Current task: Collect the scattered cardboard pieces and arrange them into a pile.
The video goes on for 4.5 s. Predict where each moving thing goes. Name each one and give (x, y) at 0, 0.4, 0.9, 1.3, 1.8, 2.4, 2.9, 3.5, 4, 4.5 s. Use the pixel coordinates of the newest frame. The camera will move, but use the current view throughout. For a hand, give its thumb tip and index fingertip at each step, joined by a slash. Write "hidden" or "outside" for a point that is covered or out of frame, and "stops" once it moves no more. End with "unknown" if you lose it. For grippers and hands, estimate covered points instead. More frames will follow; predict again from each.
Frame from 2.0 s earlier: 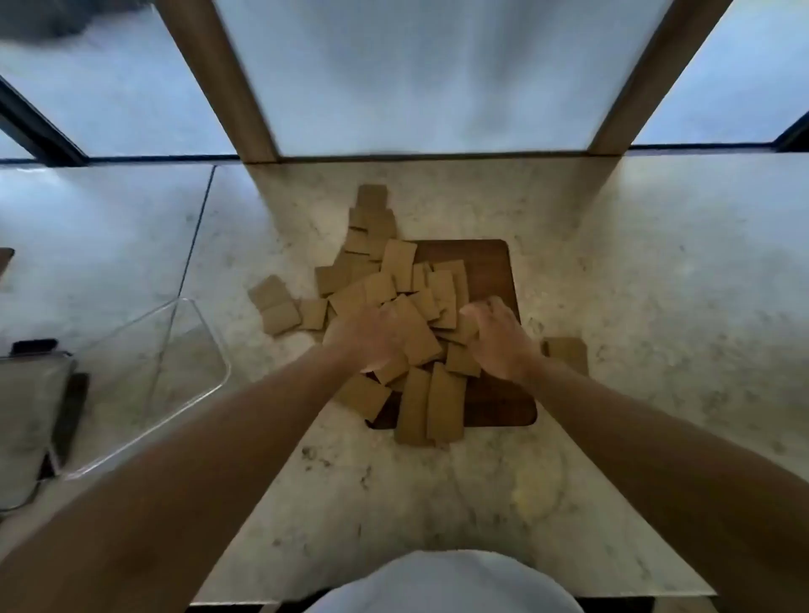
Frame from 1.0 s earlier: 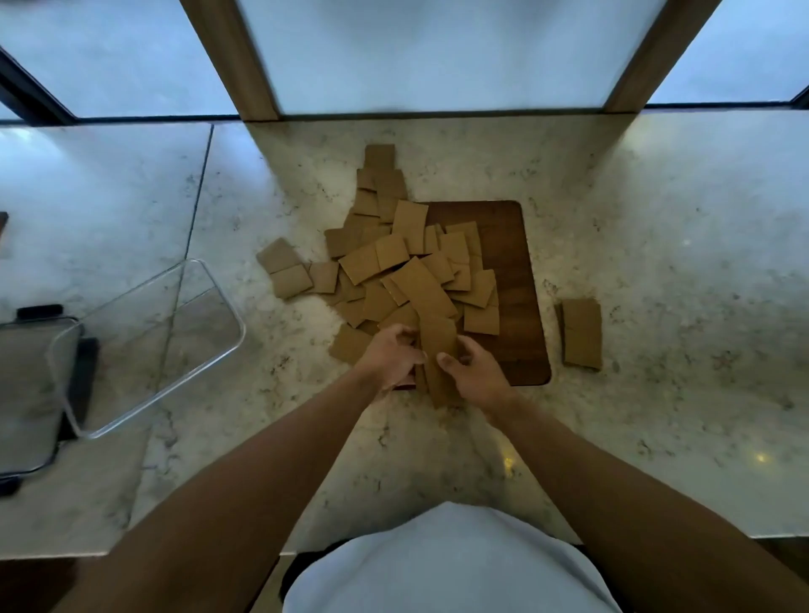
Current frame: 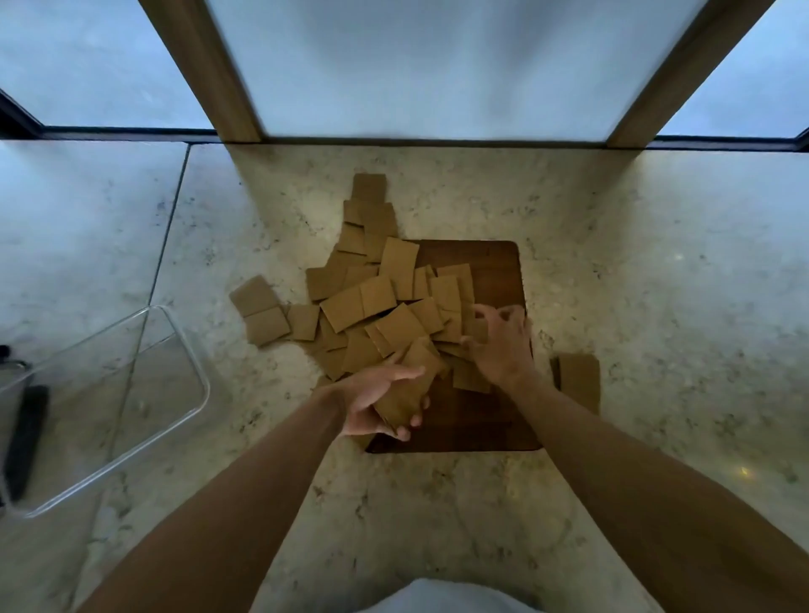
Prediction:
stack of brown cardboard sleeves: (407, 386) (400, 379) (394, 418) (357, 385) (405, 349) (390, 340) (302, 344) (286, 337) (251, 355) (253, 363)
brown cardboard sleeve: (259, 311) (259, 311) (259, 311) (259, 311) (259, 311) (259, 311) (259, 311) (259, 311) (277, 289) hidden
left hand: (427, 377)/(425, 369) (420, 340)/(417, 346) (435, 371)/(406, 379) (353, 349)/(373, 368) (446, 316)/(416, 314) (402, 290)/(400, 299) (307, 301)/(303, 291) (274, 316)/(281, 313) (246, 335)/(245, 331) (250, 327)/(219, 317)
right hand: (465, 336)/(475, 311) (479, 361)/(484, 373) (450, 392)/(443, 398) (395, 362)/(429, 349) (453, 327)/(439, 344) (470, 303)/(471, 308) (354, 313)/(353, 278) (310, 280)/(314, 295) (274, 272)/(287, 264) (281, 330)/(289, 300)

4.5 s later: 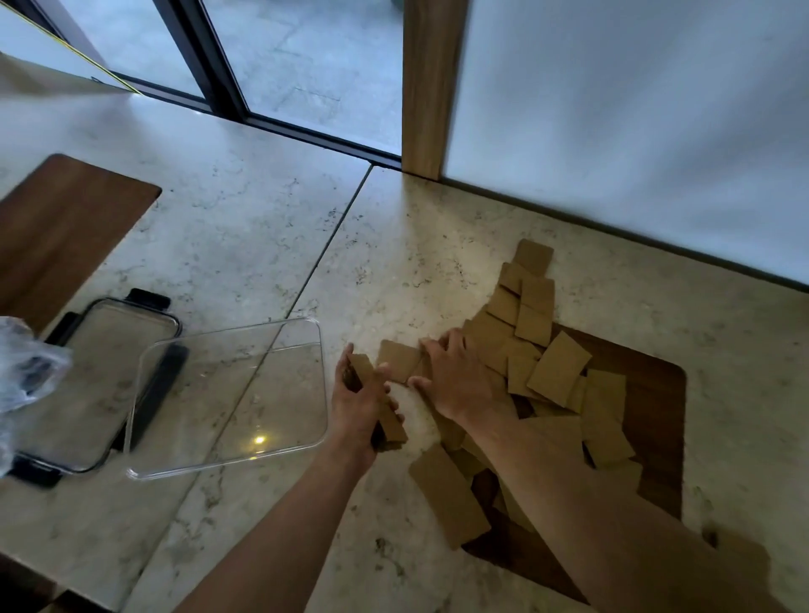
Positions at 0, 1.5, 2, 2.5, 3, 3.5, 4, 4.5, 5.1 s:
stack of brown cardboard sleeves: (379, 404) (499, 395) (463, 389) (456, 370) (475, 320) (472, 287) (472, 293) (453, 294) (558, 382)
brown cardboard sleeve: (532, 258) (532, 258) (532, 258) (532, 258) (532, 258) (529, 268) (525, 278) (529, 283) hidden
left hand: (389, 367)/(360, 344) (532, 362)/(514, 345) (492, 350)/(487, 352) (482, 350)/(456, 315) (497, 313)/(477, 276) (509, 261)/(476, 259) (485, 284)/(470, 266) (490, 269)/(459, 254) (543, 348)/(547, 335)
right hand: (409, 376)/(423, 346) (541, 379)/(534, 346) (533, 354)/(528, 343) (513, 318)/(551, 316) (545, 276)/(547, 288) (528, 268)/(529, 273) (513, 279)/(500, 287) (544, 276)/(537, 278) (583, 410)/(594, 381)

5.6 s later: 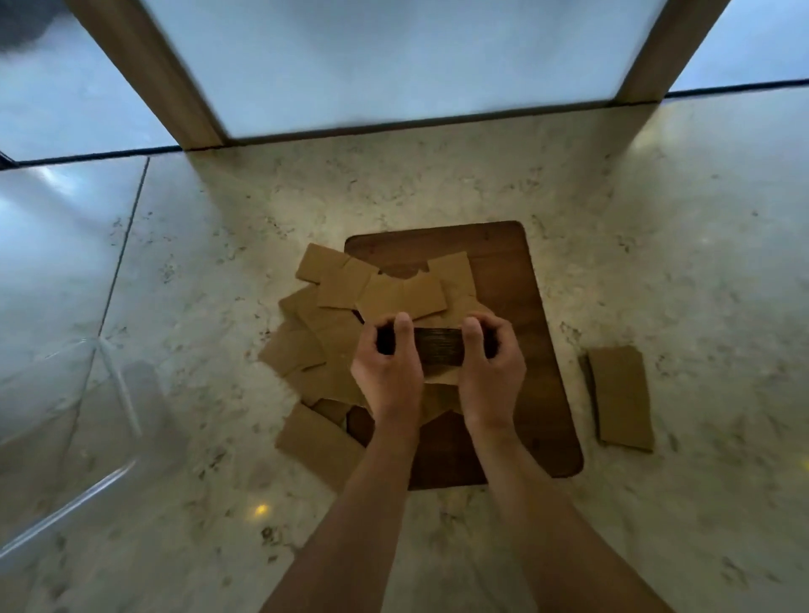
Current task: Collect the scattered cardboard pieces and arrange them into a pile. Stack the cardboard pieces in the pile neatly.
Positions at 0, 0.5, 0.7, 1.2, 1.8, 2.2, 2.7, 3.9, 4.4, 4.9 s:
stack of brown cardboard sleeves: (437, 348) (449, 355) (435, 360) (666, 386) (640, 391) (625, 387) (639, 390) stops
stack of brown cardboard sleeves: hidden hidden hidden hidden hidden hidden hidden (509, 398) (386, 419) (322, 416)
left hand: (396, 313)/(402, 319) (414, 328)/(425, 326) (412, 332)/(421, 324) (529, 336)/(533, 336) (594, 325)/(579, 352) (603, 320)/(583, 357) (588, 326)/(577, 353) (369, 424)/(385, 431) (384, 426)/(396, 404) (340, 376)/(341, 385)
right hand: (474, 316)/(473, 313) (460, 362)/(457, 331) (426, 387)/(429, 335) (678, 372)/(662, 377) (679, 366)/(662, 396) (660, 371)/(635, 400) (693, 378)/(670, 411) (519, 398)/(558, 373) (434, 375)/(463, 371) (438, 401)/(451, 377)

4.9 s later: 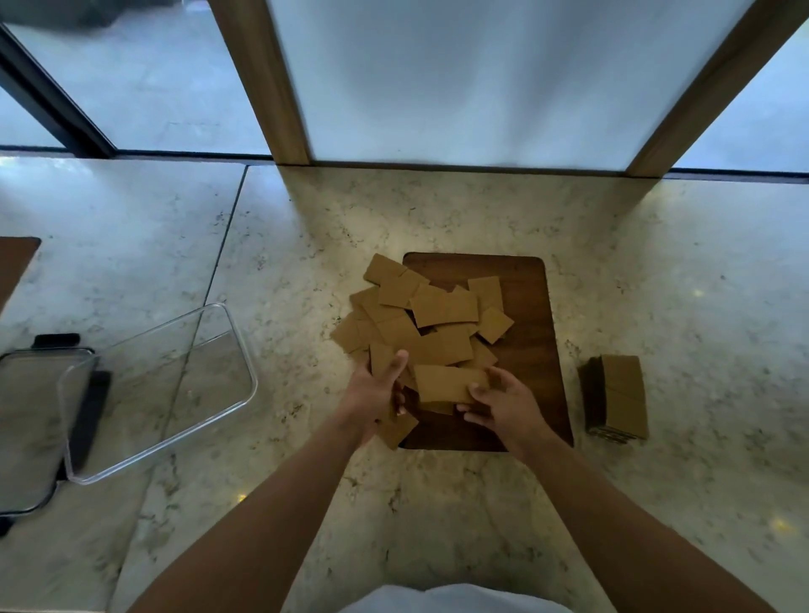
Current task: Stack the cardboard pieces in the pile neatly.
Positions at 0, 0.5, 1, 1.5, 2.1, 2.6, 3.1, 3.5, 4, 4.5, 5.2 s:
stack of brown cardboard sleeves: (386, 383) (363, 366) (370, 375) (339, 408) (352, 391) (380, 330) (362, 345) (322, 342) (369, 324) (369, 310) (362, 338)
brown cardboard sleeve: (392, 423) (392, 423) (392, 423) (392, 423) (392, 359) hidden hidden hidden hidden hidden hidden
left hand: (405, 354)/(399, 363) (372, 332)/(370, 325) (383, 357)/(370, 339) (357, 368)/(350, 374) (368, 349)/(361, 352) (380, 293)/(393, 300) (367, 318)/(361, 313) (325, 304)/(319, 303) (375, 294)/(372, 285) (372, 291)/(363, 285) (369, 316)/(361, 310)
right hand: (472, 383)/(481, 367) (430, 354)/(433, 324) (399, 367)/(400, 377) (392, 359)/(397, 371) (397, 355)/(406, 355) (451, 309)/(458, 290) (389, 326)/(389, 336) (394, 306)/(405, 304) (433, 288)/(455, 275) (400, 269)/(402, 277) (434, 308)/(452, 299)

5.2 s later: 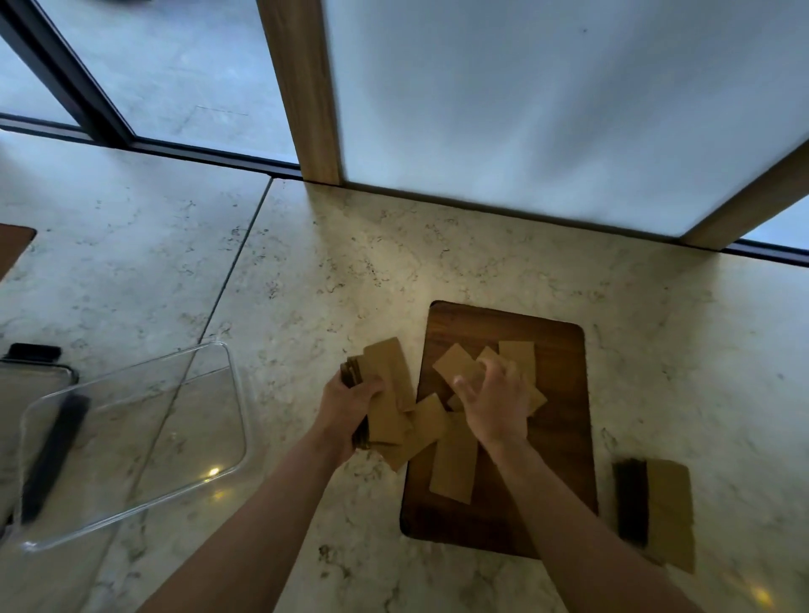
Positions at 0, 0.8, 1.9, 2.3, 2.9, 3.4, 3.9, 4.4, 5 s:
stack of brown cardboard sleeves: (375, 401) (409, 424) (430, 428) (395, 454) (369, 470) (390, 463) (315, 445) (317, 442) (321, 443)
left hand: (386, 376)/(377, 367) (428, 403)/(411, 389) (449, 409)/(435, 398) (407, 425)/(391, 411) (380, 445)/(363, 436) (415, 430)/(396, 420) (319, 417)/(298, 415) stops
right hand: (459, 374)/(480, 364) (501, 401)/(525, 376) (477, 398)/(471, 409) (511, 425)/(529, 420) (453, 466)/(499, 458) (429, 455)/(440, 447) (370, 378)/(405, 364) (362, 412)/(387, 378) (456, 371)/(462, 358)

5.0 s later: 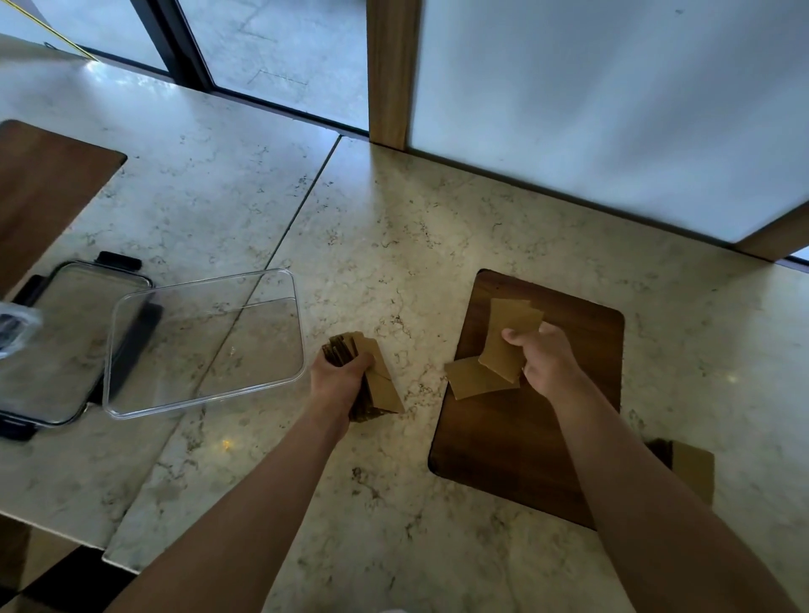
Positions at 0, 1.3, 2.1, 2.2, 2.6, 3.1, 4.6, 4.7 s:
stack of brown cardboard sleeves: (367, 377) (463, 375) (511, 376) (516, 377) (524, 396) (521, 400) (759, 501) (780, 517)
left hand: (373, 352)/(353, 350) (485, 357)/(475, 350) (504, 352)/(489, 325) (499, 356)/(493, 333) (502, 355)/(505, 347) (494, 366)/(501, 354) (579, 406)/(581, 421) (623, 421)/(623, 456)
right hand: (499, 331)/(505, 322) (483, 357)/(480, 354) (507, 407)/(532, 329) (512, 407)/(555, 334) (563, 384)/(564, 371) (572, 386)/(541, 377) (775, 500)/(750, 472) (806, 517)/(765, 493)

